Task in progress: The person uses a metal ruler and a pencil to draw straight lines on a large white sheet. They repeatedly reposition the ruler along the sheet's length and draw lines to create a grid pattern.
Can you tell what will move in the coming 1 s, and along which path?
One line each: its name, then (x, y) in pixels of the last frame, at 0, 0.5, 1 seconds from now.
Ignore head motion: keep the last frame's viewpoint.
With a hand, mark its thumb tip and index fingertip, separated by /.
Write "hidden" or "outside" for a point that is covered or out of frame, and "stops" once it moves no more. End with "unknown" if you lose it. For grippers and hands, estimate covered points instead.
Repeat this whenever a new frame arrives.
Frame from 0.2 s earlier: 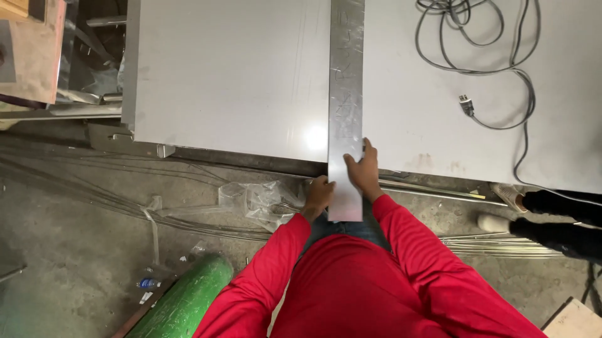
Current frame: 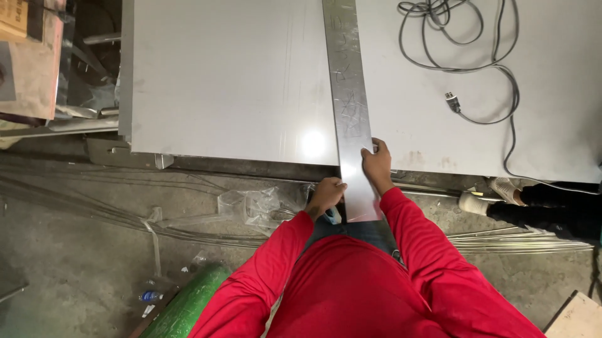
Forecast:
long metal ruler: (350, 108) (373, 98) (416, 95)
left hand: (341, 183)/(344, 187) (338, 173)/(337, 173) (370, 169)/(365, 167)
right hand: (362, 149)/(371, 138) (395, 151)/(400, 145) (445, 156)/(450, 151)

